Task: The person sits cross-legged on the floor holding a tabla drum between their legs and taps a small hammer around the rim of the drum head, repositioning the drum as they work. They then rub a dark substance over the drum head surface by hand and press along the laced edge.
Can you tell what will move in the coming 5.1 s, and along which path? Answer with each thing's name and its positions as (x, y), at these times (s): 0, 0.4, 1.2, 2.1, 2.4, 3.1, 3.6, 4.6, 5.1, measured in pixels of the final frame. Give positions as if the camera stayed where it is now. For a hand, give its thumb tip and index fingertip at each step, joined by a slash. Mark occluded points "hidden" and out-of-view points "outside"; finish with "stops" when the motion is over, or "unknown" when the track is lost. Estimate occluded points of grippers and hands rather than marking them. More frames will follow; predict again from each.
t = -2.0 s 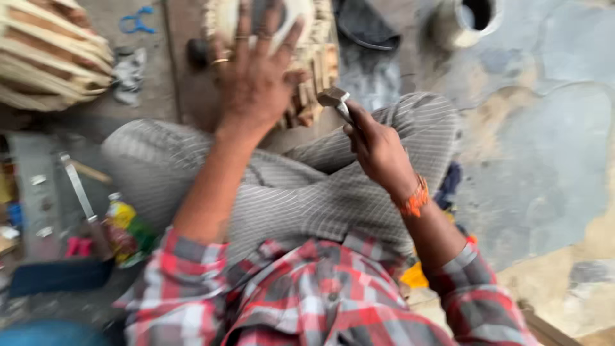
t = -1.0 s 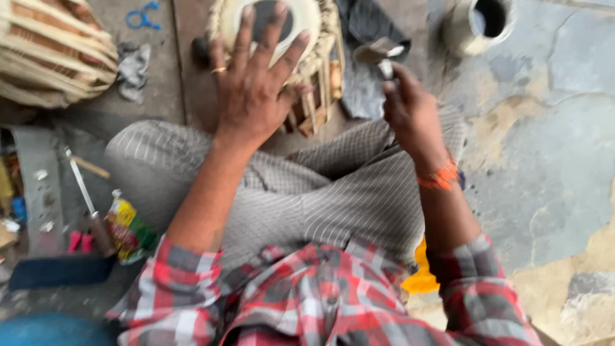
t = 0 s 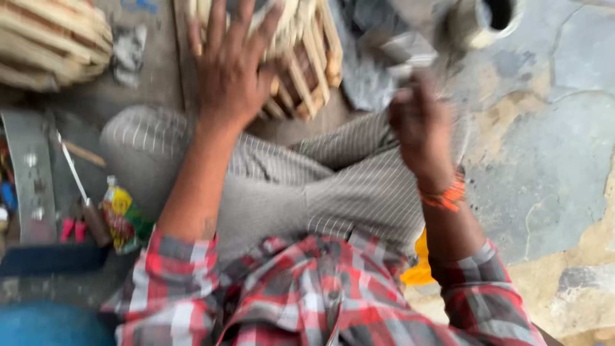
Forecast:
small tabla drum with braided rim: (261, 24) (285, 34) (292, 69) (292, 69) (300, 65) (310, 66) (302, 57) (301, 25) (302, 20)
small metal tuning hammer: (406, 67) (346, 111) (399, 139) (401, 139) (390, 134) (379, 143) (359, 139) (348, 101) (349, 100)
left hand: (292, 58)/(278, 9) (329, 91)/(327, 44) (314, 139)/(276, 82) (324, 143)/(280, 80) (309, 133)/(296, 86) (347, 148)/(314, 91) (322, 115)/(333, 76) (335, 57)/outside (338, 44)/outside
right hand: (406, 101)/(403, 81) (351, 130)/(355, 113) (407, 154)/(393, 138) (394, 156)/(390, 135) (381, 155)/(380, 133) (380, 165)/(380, 148) (365, 160)/(368, 139) (349, 117)/(351, 96) (351, 118)/(352, 93)

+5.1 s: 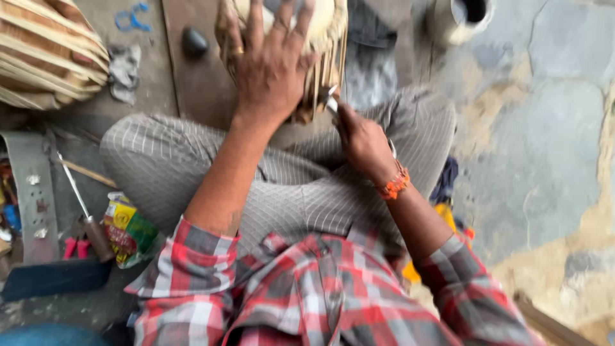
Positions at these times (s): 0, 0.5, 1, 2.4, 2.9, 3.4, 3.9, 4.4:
small tabla drum with braided rim: (283, 31) (284, 31) (281, 62) (288, 64) (282, 71) (287, 73) (290, 67) (292, 71)
small metal tuning hammer: (332, 103) (331, 103) (366, 117) (358, 129) (374, 130) (377, 133) (370, 131) (363, 143)
left hand: (318, 51)/outside (316, 47)/outside (316, 123)/(299, 74) (293, 124)/(244, 62) (291, 149)/(256, 91) (331, 143)/(281, 91) (310, 147)/(293, 90) (292, 140)/(221, 84)
right hand: (336, 119)/(335, 97) (333, 121)/(335, 99) (367, 136)/(369, 122) (360, 149)/(358, 131) (371, 152)/(372, 130) (376, 154)/(376, 132) (369, 155)/(370, 132) (366, 161)/(365, 145)

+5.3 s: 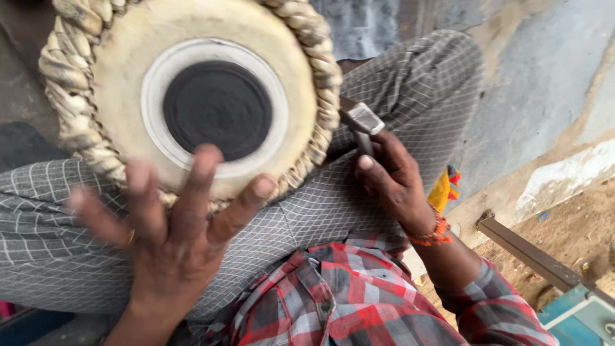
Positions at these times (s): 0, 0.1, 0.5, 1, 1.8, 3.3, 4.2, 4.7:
small tabla drum with braided rim: (197, 101) (189, 109) (189, 109) (167, 64) (153, 50) (160, 31) (150, 21) (162, 63)
small metal tuning hammer: (362, 133) (354, 137) (356, 135) (343, 74) (368, 65) (401, 122) (298, 94) (306, 71)
left hand: (233, 203)/(248, 207) (255, 234)/(230, 213) (257, 227)/(223, 212) (244, 164)/(217, 114) (240, 142)/(190, 87) (250, 113)/(228, 71) (247, 96)/(190, 40) (255, 134)/(176, 82)
right hand: (365, 161)/(363, 131) (358, 163)/(356, 129) (356, 160)/(351, 129) (335, 103)/(332, 88) (348, 87)/(343, 69) (394, 160)/(383, 114) (309, 125)/(306, 90) (313, 104)/(310, 72)

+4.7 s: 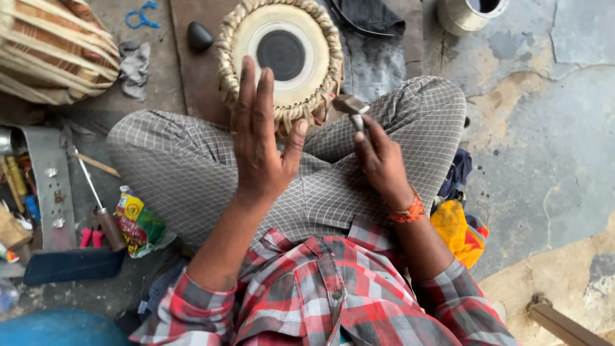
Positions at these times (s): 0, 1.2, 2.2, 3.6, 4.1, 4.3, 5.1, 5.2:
small tabla drum with braided rim: (281, 62) (286, 66) (286, 66) (289, 72) (256, 83) (261, 85) (288, 60) (288, 60)
small metal tuning hammer: (356, 115) (377, 127) (373, 132) (359, 138) (328, 121) (371, 110) (391, 126) (382, 126)
left hand: (314, 123)/(282, 75) (295, 141)/(263, 86) (287, 145)/(244, 73) (334, 54)/(320, 21) (276, 27)/(250, 2) (280, 30)/(253, 12) (321, 136)/(288, 82) (317, 152)/(291, 93)
right hand: (358, 138)/(359, 119) (375, 145)/(375, 123) (369, 155)/(370, 130) (368, 150)/(343, 144) (335, 129)/(332, 145) (365, 113)/(361, 129) (386, 133)/(380, 143) (379, 133)/(377, 144)

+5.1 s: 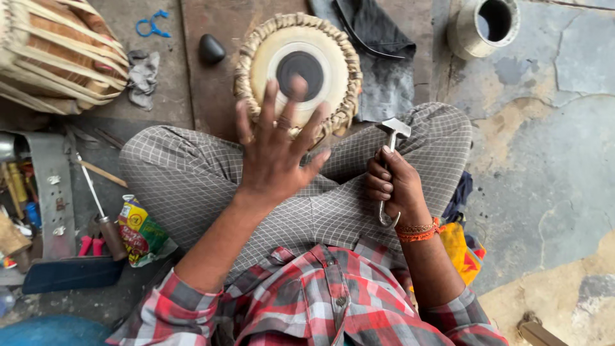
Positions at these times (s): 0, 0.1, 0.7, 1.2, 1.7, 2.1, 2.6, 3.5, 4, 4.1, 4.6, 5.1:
small metal tuning hammer: (393, 142) (385, 141) (392, 139) (386, 146) (368, 149) (388, 144) (400, 140) (357, 145) (385, 144) (388, 145) (391, 141) (385, 136)
left hand: (326, 152)/(299, 101) (320, 166)/(301, 110) (346, 144)/(334, 87) (316, 158)/(299, 107) (318, 137)/(290, 92) (312, 154)/(279, 94) (316, 151)/(295, 116) (303, 147)/(262, 96) (347, 138)/(325, 90) (340, 137)/(333, 82) (300, 142)/(245, 76) (270, 121)/(259, 68)
right hand: (387, 148)/(382, 158) (382, 147)/(379, 159) (381, 159)/(377, 149) (375, 172)/(373, 168) (372, 170)/(361, 162) (390, 165)/(379, 150) (402, 165)/(393, 144) (363, 165)/(359, 149) (388, 166)/(381, 146) (390, 167)/(382, 147) (389, 162)/(384, 142) (392, 159)/(390, 138)

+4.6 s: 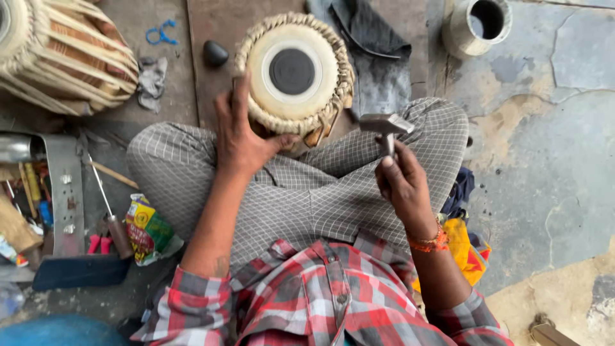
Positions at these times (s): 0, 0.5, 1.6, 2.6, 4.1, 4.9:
small tabla drum with braided rim: (293, 77) (288, 78) (287, 76) (288, 79) (278, 70) (281, 80)
small metal tuning hammer: (387, 137) (382, 132) (374, 134) (367, 127) (355, 122) (459, 83)
left hand: (299, 140)/(245, 76) (270, 119)/(258, 67) (325, 133)/(297, 88) (324, 134)/(295, 92) (314, 129)/(285, 74) (305, 143)/(282, 93)
right hand: (386, 158)/(381, 139) (388, 154)/(387, 134) (374, 136)/(364, 125) (366, 133)/(358, 156) (351, 137)/(346, 146) (449, 120)/(419, 116)

